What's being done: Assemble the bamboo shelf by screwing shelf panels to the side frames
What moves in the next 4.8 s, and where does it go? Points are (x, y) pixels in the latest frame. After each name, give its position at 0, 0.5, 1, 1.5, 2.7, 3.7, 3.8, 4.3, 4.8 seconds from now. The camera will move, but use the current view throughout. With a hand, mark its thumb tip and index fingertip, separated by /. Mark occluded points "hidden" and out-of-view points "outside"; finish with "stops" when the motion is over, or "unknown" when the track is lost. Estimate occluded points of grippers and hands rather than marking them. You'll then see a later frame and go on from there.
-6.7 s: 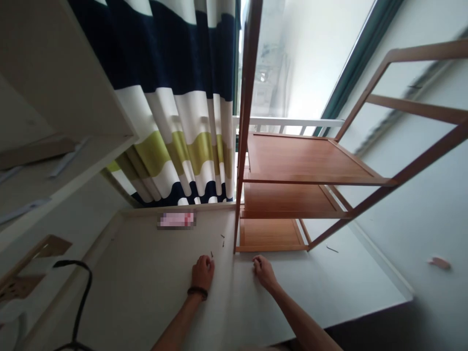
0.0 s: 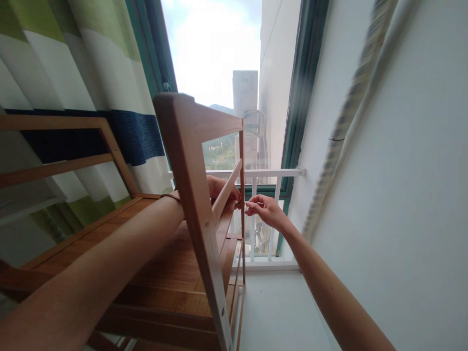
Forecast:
small metal hex key: hidden hidden hidden hidden outside (250, 203) stops
right hand: (246, 203)/(248, 206) (243, 203)/(246, 205) (246, 203)/(245, 204) (244, 202)/(244, 206) outside (253, 205)/(250, 205) stops

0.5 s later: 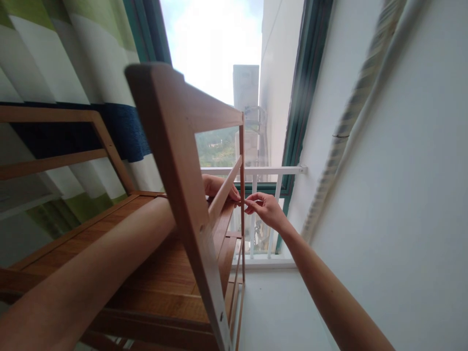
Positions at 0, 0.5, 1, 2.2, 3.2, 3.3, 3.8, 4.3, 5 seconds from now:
small metal hex key: hidden hidden hidden outside (251, 201) (251, 200) (249, 200) stops
right hand: (243, 201)/(246, 203) (246, 201)/(246, 202) (245, 200)/(244, 203) outside (254, 203)/(251, 203) (253, 202)/(250, 202) (251, 201)/(247, 201) stops

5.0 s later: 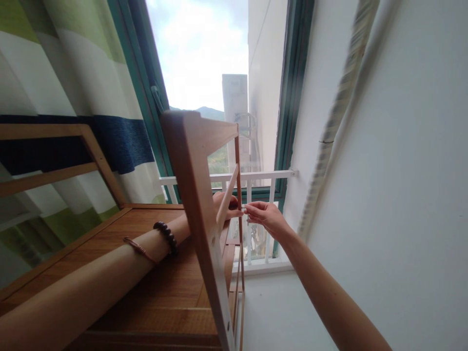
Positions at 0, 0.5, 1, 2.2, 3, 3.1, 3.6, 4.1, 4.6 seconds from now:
right hand: (246, 206)/(246, 207) (252, 222)/(243, 205) (243, 204)/(240, 203) (242, 203)/(245, 225) (244, 197)/(250, 196) (244, 195)/(248, 192) (245, 221)/(248, 226) (245, 200)/(254, 213) (249, 207)/(245, 209)

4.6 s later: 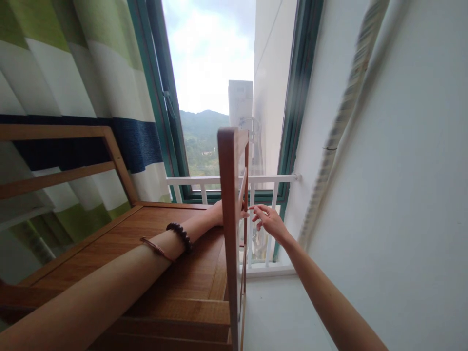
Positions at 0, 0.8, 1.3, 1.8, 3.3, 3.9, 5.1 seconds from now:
left hand: (251, 215)/(248, 216) (247, 214)/(237, 217) (251, 213)/(237, 218) unknown
right hand: (254, 208)/(249, 211) (252, 217)/(249, 209) (252, 200)/(250, 200) (252, 217)/(251, 210) (249, 198)/(247, 199) (253, 217)/(249, 215) (253, 210)/(250, 208)

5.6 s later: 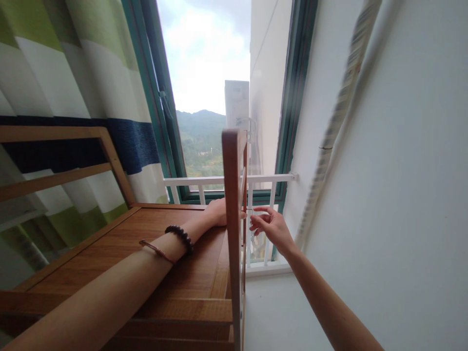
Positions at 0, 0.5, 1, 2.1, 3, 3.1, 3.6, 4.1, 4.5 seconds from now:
small metal hex key: (252, 212) (250, 205) (251, 210) (251, 201) (250, 214) (249, 214) (252, 203) (252, 213) (253, 217)
right hand: (253, 216)/(252, 211) (252, 205)/(250, 204) (252, 214)/(248, 211) (250, 194)/(250, 192) (251, 223)/(251, 217) (251, 222)/(248, 216) (250, 194)/(251, 193) (250, 215)/(249, 214) (250, 223)/(246, 216)

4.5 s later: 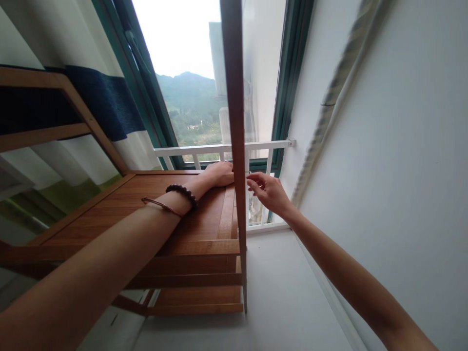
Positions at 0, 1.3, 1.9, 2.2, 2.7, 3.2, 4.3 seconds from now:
left hand: (245, 177)/(235, 180) (246, 178)/(235, 180) (237, 165)/(235, 178) (244, 174)/(236, 179) (245, 179)/(236, 179) stops
right hand: (248, 183)/(243, 177) (247, 177)/(247, 174) (250, 179)/(247, 179) (250, 170)/(247, 169) (251, 170)/(249, 171) (250, 184)/(249, 175) (249, 173)/(247, 170)

